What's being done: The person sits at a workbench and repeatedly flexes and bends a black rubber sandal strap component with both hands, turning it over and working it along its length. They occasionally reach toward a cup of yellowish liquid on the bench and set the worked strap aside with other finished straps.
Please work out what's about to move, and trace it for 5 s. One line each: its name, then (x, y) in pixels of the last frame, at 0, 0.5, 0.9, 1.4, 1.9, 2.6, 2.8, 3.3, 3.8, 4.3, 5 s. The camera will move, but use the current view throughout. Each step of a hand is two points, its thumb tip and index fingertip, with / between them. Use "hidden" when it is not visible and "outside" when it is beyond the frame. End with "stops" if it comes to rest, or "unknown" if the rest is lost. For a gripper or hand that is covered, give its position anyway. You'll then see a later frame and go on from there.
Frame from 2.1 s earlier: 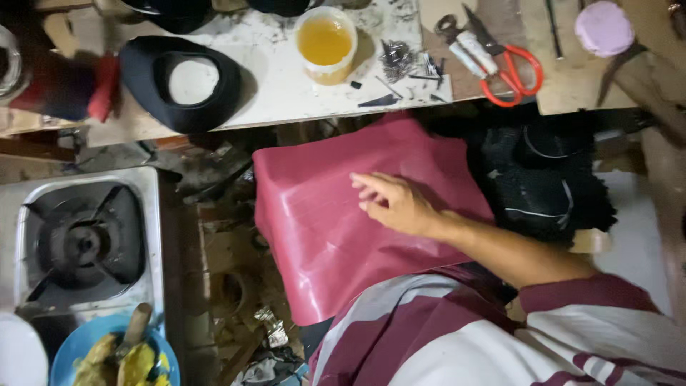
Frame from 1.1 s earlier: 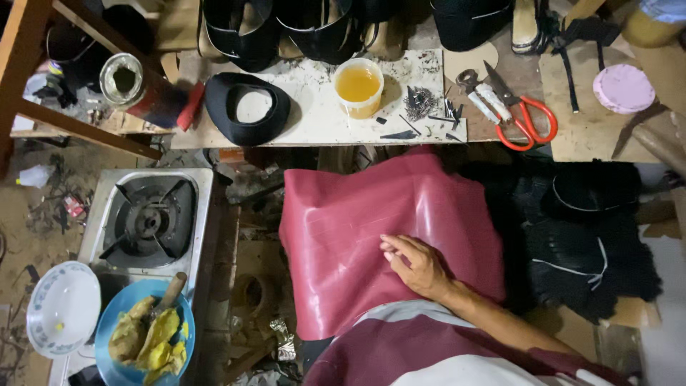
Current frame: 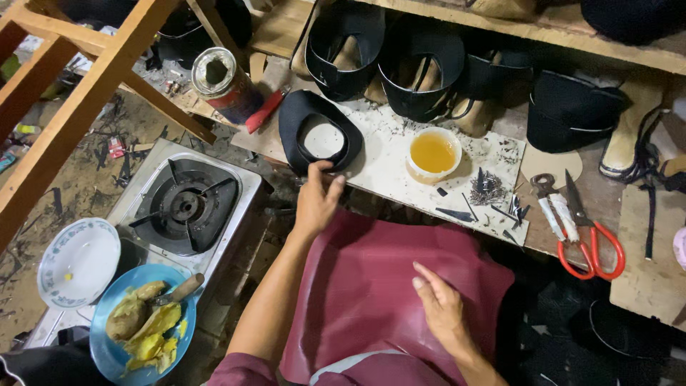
black rubber sandal strap loop: (319, 133) (326, 251) (363, 285) (353, 302) (334, 296) (336, 302) (339, 294) (318, 276) (342, 246) (354, 268) (345, 278)
left hand: (340, 176)/(330, 164) (352, 245)/(349, 239) (369, 268)/(369, 269) (392, 273)/(376, 271) (392, 278)/(368, 283) (368, 276)/(369, 263) (365, 271)/(368, 264) (354, 264)/(363, 237) (373, 254)/(386, 233) (376, 259)/(374, 260) (358, 253)/(357, 223)
right hand: (416, 280)/(417, 262) (411, 266)/(421, 236) (401, 263)/(402, 237) (407, 273)/(407, 242) (407, 273)/(405, 244) (399, 260)/(403, 232) (422, 181)/(436, 159) (428, 194)/(440, 192) (421, 248)/(389, 239) (426, 272)/(390, 264) (426, 177)/(433, 138)

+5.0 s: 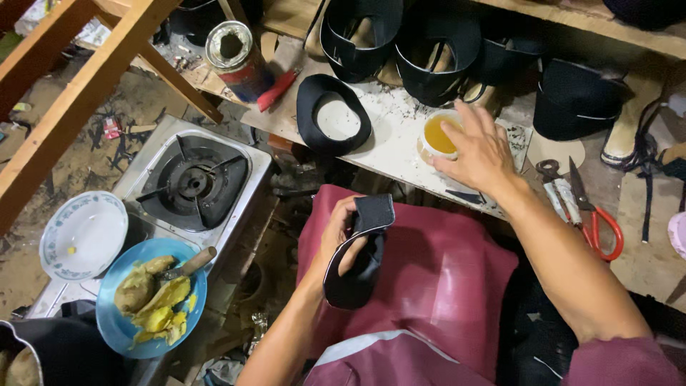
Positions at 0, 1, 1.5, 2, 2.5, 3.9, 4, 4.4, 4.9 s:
black rubber sandal strap loop: (358, 253) (370, 257) (367, 253) (398, 230) (402, 266) (355, 256) (372, 258) (363, 266) (374, 260)
left hand: (366, 233)/(367, 204) (387, 236)/(385, 204) (382, 232)/(384, 198) (383, 223)/(374, 194) (385, 243)/(367, 220) (384, 236)/(392, 234) (385, 239)/(394, 240) (380, 235)/(389, 227) (375, 223)/(383, 216)
right hand: (434, 162)/(442, 124) (417, 260)/(397, 244) (412, 273)/(391, 254) (403, 250)/(401, 228) (399, 240)/(411, 200) (417, 242)/(400, 216) (417, 245)/(401, 215) (416, 255)/(404, 242) (424, 256)/(400, 243)

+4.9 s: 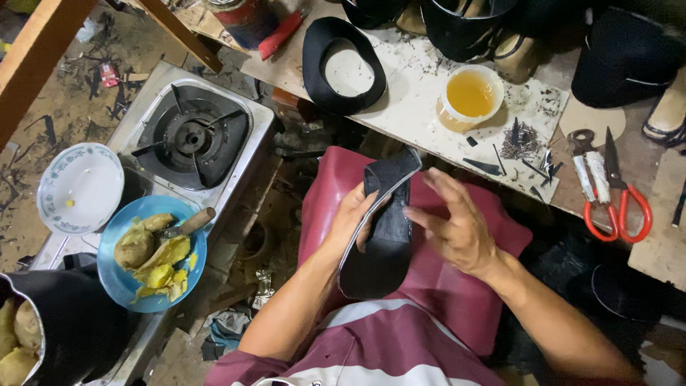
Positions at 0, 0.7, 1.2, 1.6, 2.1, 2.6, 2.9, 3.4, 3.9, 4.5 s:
black rubber sandal strap loop: (379, 227) (355, 237) (326, 234) (367, 234) (367, 232) (370, 220) (350, 216) (346, 211) (359, 219) (358, 220)
left hand: (383, 190)/(392, 183) (335, 182)/(339, 168) (334, 184)/(339, 188) (372, 188)/(375, 189) (373, 181)/(376, 178) (381, 200)/(382, 210) (369, 199)/(361, 213) (374, 196)/(385, 191) (386, 214)/(399, 203) (380, 216)/(397, 204)
right hand: (432, 227)/(408, 212) (454, 157)/(454, 140) (451, 133)/(462, 128) (409, 219)/(396, 196) (422, 216)/(405, 209) (411, 194)/(411, 161) (447, 130)/(467, 96) (426, 212)/(417, 190) (431, 215)/(408, 195) (432, 222)/(408, 213)

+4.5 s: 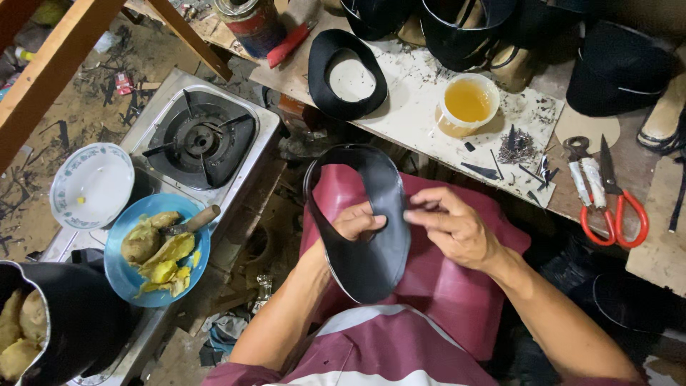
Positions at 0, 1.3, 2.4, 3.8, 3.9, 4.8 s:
black rubber sandal strap loop: (359, 223) (341, 238) (338, 226) (362, 225) (366, 229) (368, 225)
left hand: (381, 220)/(398, 209) (378, 218)/(388, 231) (373, 204)/(388, 214) (377, 196)/(390, 194) (384, 204)/(396, 198) (392, 214)/(377, 239)
right hand: (431, 225)/(408, 215) (442, 135)/(459, 100) (429, 234)/(407, 224) (413, 224)/(399, 201) (420, 213)/(401, 191) (423, 215)/(413, 196)

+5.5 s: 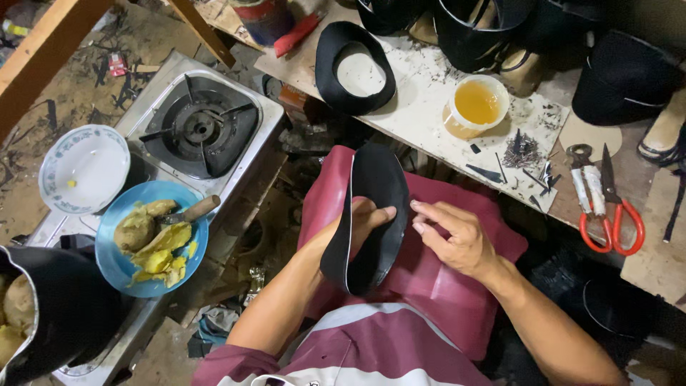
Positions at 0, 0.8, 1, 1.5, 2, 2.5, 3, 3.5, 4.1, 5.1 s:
black rubber sandal strap loop: (367, 220) (364, 198) (365, 194) (337, 197) (427, 137) (565, 76) (373, 22) outside stops
black rubber sandal strap loop: (355, 68) (355, 68) (355, 68) (355, 68) (355, 68) (355, 68) (355, 68) (355, 68) (357, 67) (374, 266)
left hand: (397, 209)/(374, 227) (392, 210)/(387, 219) (395, 218)/(398, 209) (372, 182)/(379, 185) (364, 203)/(369, 189) (354, 201)/(358, 190) (346, 212)/(349, 204) (345, 208)/(349, 201) (370, 104)/(362, 98) (379, 226)/(387, 221)
right hand: (419, 228)/(414, 204) (417, 242)/(405, 231) (420, 241)/(407, 232) (383, 259)/(421, 198) (467, 205)/(525, 164) (556, 142)/(637, 114) (394, 65)/(449, 14) (335, 72)/(367, 8) (429, 213)/(440, 192) (412, 232)/(418, 203)

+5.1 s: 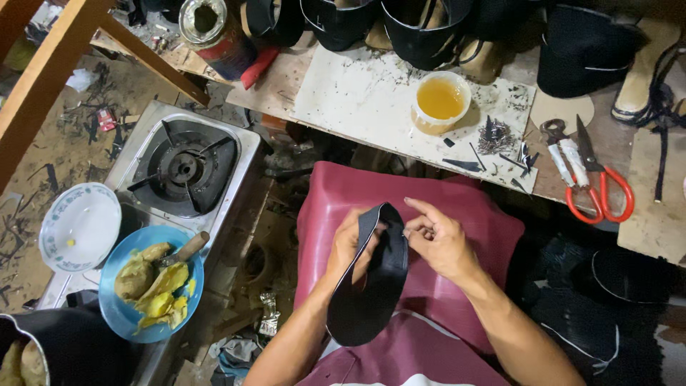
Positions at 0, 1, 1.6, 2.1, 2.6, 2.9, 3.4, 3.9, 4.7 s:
black rubber sandal strap loop: (370, 274) (327, 273) (330, 271) (352, 258) (323, 223) (350, 219) (373, 235) (350, 232) (338, 241)
left hand: (373, 233)/(379, 227) (376, 248)/(371, 235) (366, 254)/(372, 234) (357, 244)/(363, 214) (355, 226)/(363, 189) (368, 226)/(379, 188) (377, 234)/(392, 207) (352, 224)/(349, 190) (350, 214)/(351, 184)
right hand: (407, 233)/(408, 204) (396, 239)/(397, 200) (394, 244)/(390, 209) (421, 131)/(437, 94) (423, 173)/(419, 159) (418, 212)/(389, 206) (426, 235)/(387, 226) (437, 201)/(414, 194) (414, 202)/(410, 185)

